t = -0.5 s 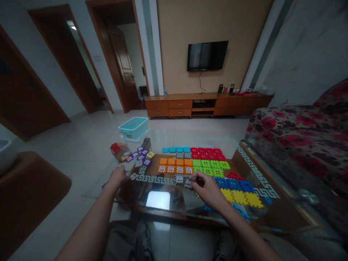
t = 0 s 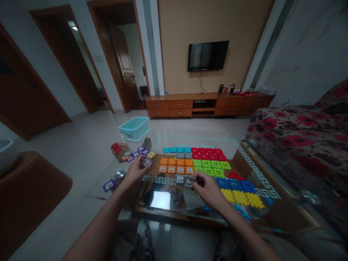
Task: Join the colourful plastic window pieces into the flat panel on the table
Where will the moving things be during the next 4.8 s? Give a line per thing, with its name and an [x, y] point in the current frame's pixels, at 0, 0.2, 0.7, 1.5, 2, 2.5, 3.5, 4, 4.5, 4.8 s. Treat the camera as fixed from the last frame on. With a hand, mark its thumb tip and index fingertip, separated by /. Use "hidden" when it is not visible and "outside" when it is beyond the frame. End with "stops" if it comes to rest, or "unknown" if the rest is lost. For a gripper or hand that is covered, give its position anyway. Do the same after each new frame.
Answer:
grey window tile: [192, 178] [193, 177] [192, 176] [190, 175] [190, 175] [189, 179] [187, 181] stops
grey window tile: [145, 161] [162, 164] [175, 174] [182, 175] [183, 175] [183, 177] [183, 180] stops
left hand: [148, 167]/[147, 158] [166, 167]/[163, 157] [182, 176]/[179, 168] [185, 182]/[185, 169] [184, 182]/[186, 167] [185, 185]/[186, 171] [183, 182]/[183, 176] [184, 183]/[184, 176] [184, 183]/[185, 176] [181, 180]/[185, 175]
right hand: [194, 183]/[191, 182] [193, 181]/[191, 180] [194, 178]/[191, 176] [194, 173]/[194, 169] [193, 173]/[194, 171] [190, 177]/[190, 173] [187, 189]/[185, 174] stops

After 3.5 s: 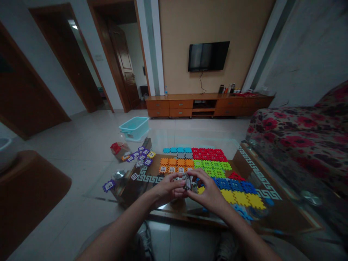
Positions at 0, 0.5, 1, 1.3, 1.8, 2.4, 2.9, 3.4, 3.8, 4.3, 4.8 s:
right hand: [188, 190]/[186, 175] [189, 190]/[186, 175] [188, 191]/[186, 174] [190, 190]/[187, 175] [191, 191]/[187, 176] [191, 192]/[188, 177] [192, 191]/[189, 176] [195, 186]/[194, 174] stops

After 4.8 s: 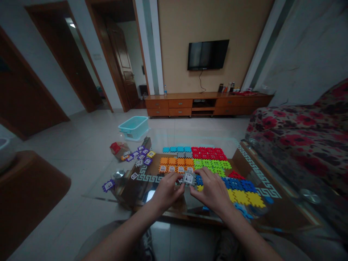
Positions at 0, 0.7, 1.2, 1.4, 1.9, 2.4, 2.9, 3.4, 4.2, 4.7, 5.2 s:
grey window tile: [188, 178] [188, 180] [187, 180] [186, 181] [174, 174] [169, 176] stops
grey window tile: [188, 180] [188, 181] [187, 182] [185, 183] [174, 176] [169, 178] hidden hidden hidden hidden hidden
left hand: [183, 185]/[186, 179] [181, 186]/[183, 182] [180, 187]/[181, 184] [179, 188]/[180, 184] [169, 181]/[169, 179] [163, 181]/[163, 180] [165, 183]/[163, 182] stops
right hand: [194, 185]/[194, 174] [194, 187]/[193, 175] [192, 187]/[192, 176] [191, 188]/[191, 177] [189, 190]/[190, 177] [190, 190]/[191, 180] [190, 190]/[192, 185] [190, 190]/[193, 186] [190, 191]/[194, 189] stops

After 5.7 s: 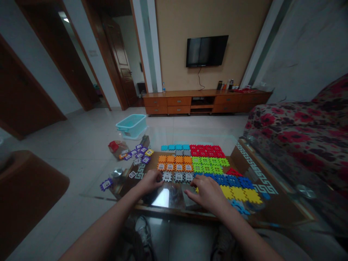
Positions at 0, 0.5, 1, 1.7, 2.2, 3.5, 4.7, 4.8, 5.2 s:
left hand: [162, 181]/[160, 181] [164, 181]/[162, 181] [164, 181]/[163, 181] [165, 182]/[163, 181] [165, 182]/[162, 181] [165, 181]/[163, 180] [165, 181]/[163, 180] [165, 181]/[163, 180] [159, 169]/[156, 170]

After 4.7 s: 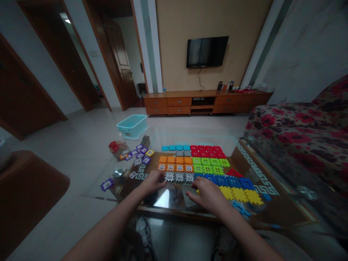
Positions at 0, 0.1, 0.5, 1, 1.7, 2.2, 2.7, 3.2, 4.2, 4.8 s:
grey window tile: [138, 162] [138, 162] [138, 162] [139, 161] [140, 161] [172, 167] [186, 180] [188, 182] [188, 175] [189, 174]
left hand: [166, 182]/[163, 181] [166, 182]/[163, 180] [159, 169]/[156, 171] [141, 164]/[140, 161] [143, 165]/[142, 159] [170, 174]/[173, 162] [180, 189]/[189, 176] [173, 176]/[177, 165] [131, 154]/[129, 152] [130, 155]/[129, 156]
right hand: [189, 192]/[193, 191] [189, 192]/[193, 191] [189, 193]/[193, 192] [190, 191]/[193, 193] [190, 190]/[193, 192] [188, 180]/[187, 175] [186, 181]/[185, 177] [187, 185]/[187, 176] [187, 178]/[188, 173] [187, 178]/[188, 172]

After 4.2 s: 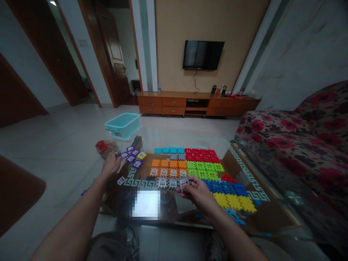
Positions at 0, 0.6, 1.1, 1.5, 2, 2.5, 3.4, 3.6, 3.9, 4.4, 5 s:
grey window tile: hidden [116, 154] [118, 150] [170, 176] [172, 179] [172, 182] [176, 182] [179, 184] [182, 184] [182, 185] [179, 188]
left hand: [120, 157]/[118, 154] [119, 157]/[118, 158] [124, 153]/[121, 148] [170, 172]/[164, 163] [175, 177]/[172, 176] [176, 182]/[171, 172] [179, 182]/[180, 179] [179, 186]/[183, 178] [182, 187]/[186, 176] [182, 187]/[185, 180] [179, 183]/[177, 178]
right hand: [182, 186]/[183, 180] [182, 187]/[183, 179] [185, 186]/[186, 177] [189, 183]/[188, 173] [189, 181]/[188, 173] [189, 180]/[190, 173] [188, 180]/[187, 177] [189, 180]/[189, 173] [190, 179]/[191, 174] [187, 182]/[185, 174] [183, 188]/[184, 174]

